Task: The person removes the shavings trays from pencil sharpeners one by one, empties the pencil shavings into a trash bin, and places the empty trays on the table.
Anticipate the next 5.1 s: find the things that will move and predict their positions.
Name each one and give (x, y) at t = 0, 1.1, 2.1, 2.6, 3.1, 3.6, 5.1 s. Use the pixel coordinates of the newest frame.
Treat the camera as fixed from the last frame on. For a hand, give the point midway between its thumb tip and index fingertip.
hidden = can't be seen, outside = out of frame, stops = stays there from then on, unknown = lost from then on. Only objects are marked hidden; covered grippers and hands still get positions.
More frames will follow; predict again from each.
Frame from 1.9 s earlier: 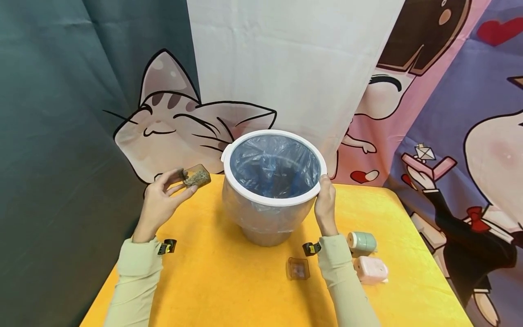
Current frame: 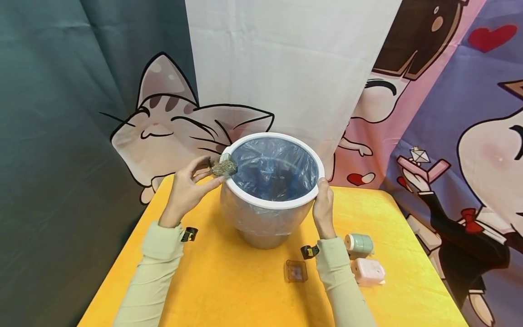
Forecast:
smoky gray transparent shavings tray: (224, 167) (233, 163) (236, 161) (238, 160) (241, 160) (243, 160) (245, 159)
left hand: (215, 167) (229, 165) (233, 162) (234, 162) (238, 161) (241, 161) (247, 160)

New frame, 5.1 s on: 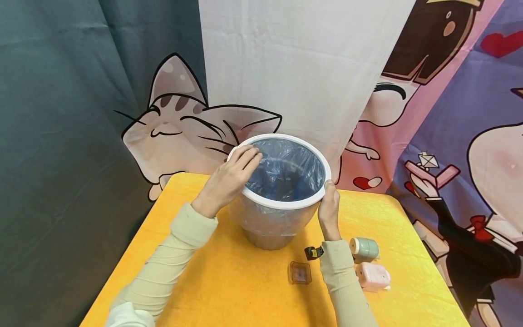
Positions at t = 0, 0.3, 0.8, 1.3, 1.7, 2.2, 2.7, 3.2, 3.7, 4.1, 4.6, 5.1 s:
smoky gray transparent shavings tray: (253, 159) (253, 158) (253, 159) (252, 158) (248, 160) (242, 163) (239, 163) (234, 168) (224, 172) (213, 180) (211, 206) (222, 238)
left hand: (254, 160) (251, 160) (252, 162) (249, 159) (245, 161) (236, 162) (227, 164) (223, 167) (215, 172) (203, 181) (201, 209) (213, 239)

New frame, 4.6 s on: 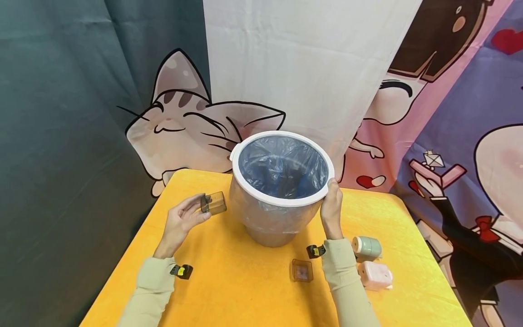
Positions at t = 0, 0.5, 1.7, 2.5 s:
smoky gray transparent shavings tray: (213, 203) (224, 235) (244, 259) (251, 266)
left hand: (203, 206) (215, 236) (238, 260) (245, 267)

